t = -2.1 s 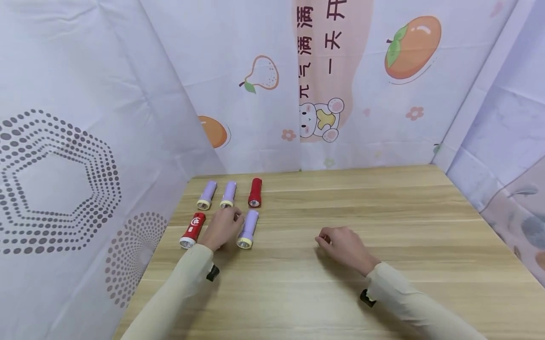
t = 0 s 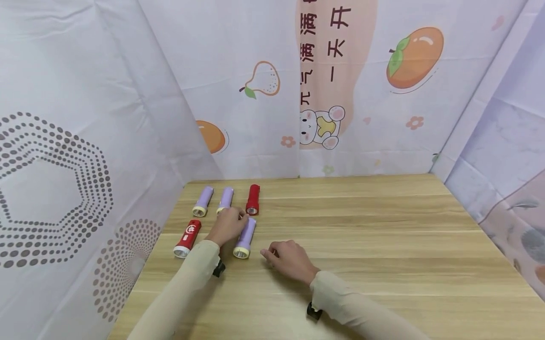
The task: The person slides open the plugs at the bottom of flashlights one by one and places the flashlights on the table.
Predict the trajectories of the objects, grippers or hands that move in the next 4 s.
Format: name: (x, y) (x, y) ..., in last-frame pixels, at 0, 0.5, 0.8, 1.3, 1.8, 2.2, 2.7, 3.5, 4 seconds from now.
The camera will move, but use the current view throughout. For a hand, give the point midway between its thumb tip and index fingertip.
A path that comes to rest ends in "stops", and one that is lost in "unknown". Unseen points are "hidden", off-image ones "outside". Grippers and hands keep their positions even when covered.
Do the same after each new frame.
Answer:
right hand: (263, 260) (251, 260) (247, 260) (244, 259) (240, 258) (240, 256) (239, 255) (241, 257) (241, 252)

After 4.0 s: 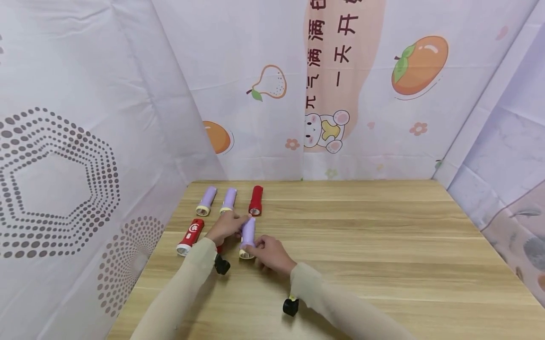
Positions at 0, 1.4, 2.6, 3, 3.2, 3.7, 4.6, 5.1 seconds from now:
purple flashlight with yellow rim: (248, 237) (251, 238) (261, 238) (266, 239) (267, 238) (267, 239) (272, 240) (279, 240)
left hand: (245, 224) (248, 225) (258, 224) (262, 222) (262, 222) (264, 223) (269, 224) (274, 225)
right hand: (244, 252) (248, 254) (258, 254) (263, 255) (264, 255) (265, 255) (271, 256) (277, 257)

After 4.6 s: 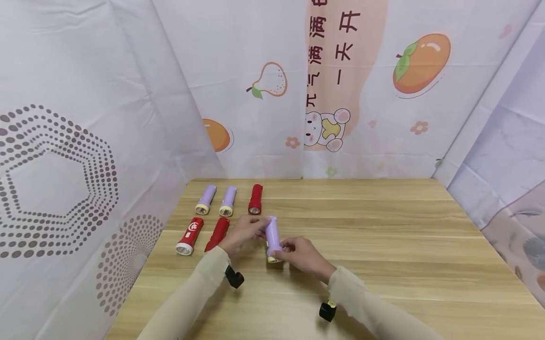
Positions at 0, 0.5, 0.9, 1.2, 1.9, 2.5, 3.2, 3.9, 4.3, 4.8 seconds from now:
purple flashlight with yellow rim: (272, 239) (279, 239) (286, 241) (292, 242) (303, 245) (312, 247) (318, 248) (320, 249) (323, 250) (326, 256)
left hand: (269, 223) (275, 224) (281, 224) (287, 226) (298, 230) (306, 232) (313, 234) (315, 234) (320, 236) (326, 243)
right hand: (272, 255) (278, 256) (285, 257) (291, 259) (303, 260) (313, 263) (320, 264) (321, 265) (323, 266) (324, 273)

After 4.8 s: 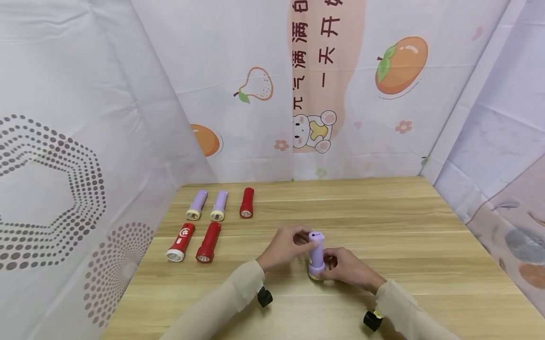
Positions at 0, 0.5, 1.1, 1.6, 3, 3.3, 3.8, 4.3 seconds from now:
left hand: (316, 243) (322, 258) (323, 260) (321, 253) (324, 253) stops

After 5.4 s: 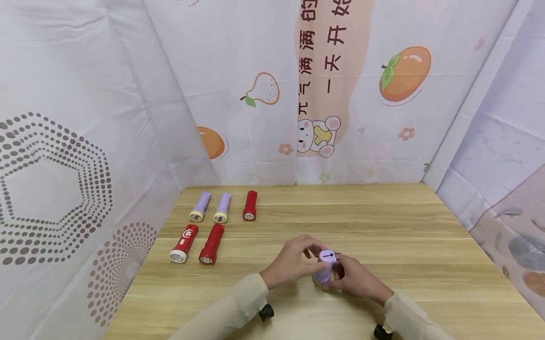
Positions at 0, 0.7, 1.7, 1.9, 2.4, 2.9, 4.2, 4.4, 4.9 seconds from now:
purple flashlight with yellow rim: (324, 267) (324, 266) (324, 255) (326, 252) (334, 247) (342, 245) (366, 240) (370, 239) (377, 236)
left hand: (327, 262) (327, 262) (324, 241) (325, 237) (333, 231) (341, 227) (366, 223) (369, 221) (376, 221)
right hand: (322, 280) (320, 280) (326, 272) (327, 270) (336, 263) (345, 260) (370, 255) (373, 254) (381, 252)

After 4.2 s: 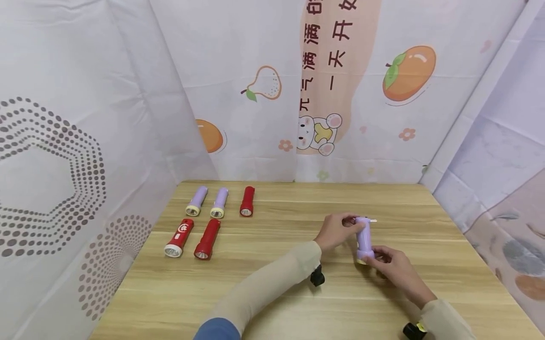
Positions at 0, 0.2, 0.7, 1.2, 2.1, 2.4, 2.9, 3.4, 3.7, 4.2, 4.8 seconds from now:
purple flashlight with yellow rim: (364, 240) (367, 239) (375, 237) (381, 236) (385, 232) (385, 232) (384, 231) (384, 232) stops
left hand: (364, 223) (368, 222) (374, 222) (382, 222) (385, 222) (385, 221) (384, 221) (384, 224) (383, 226) (379, 226) (370, 228)
right hand: (367, 255) (370, 254) (378, 252) (385, 252) (388, 246) (388, 245) (388, 245) (389, 244) (390, 244) (394, 244) (401, 240)

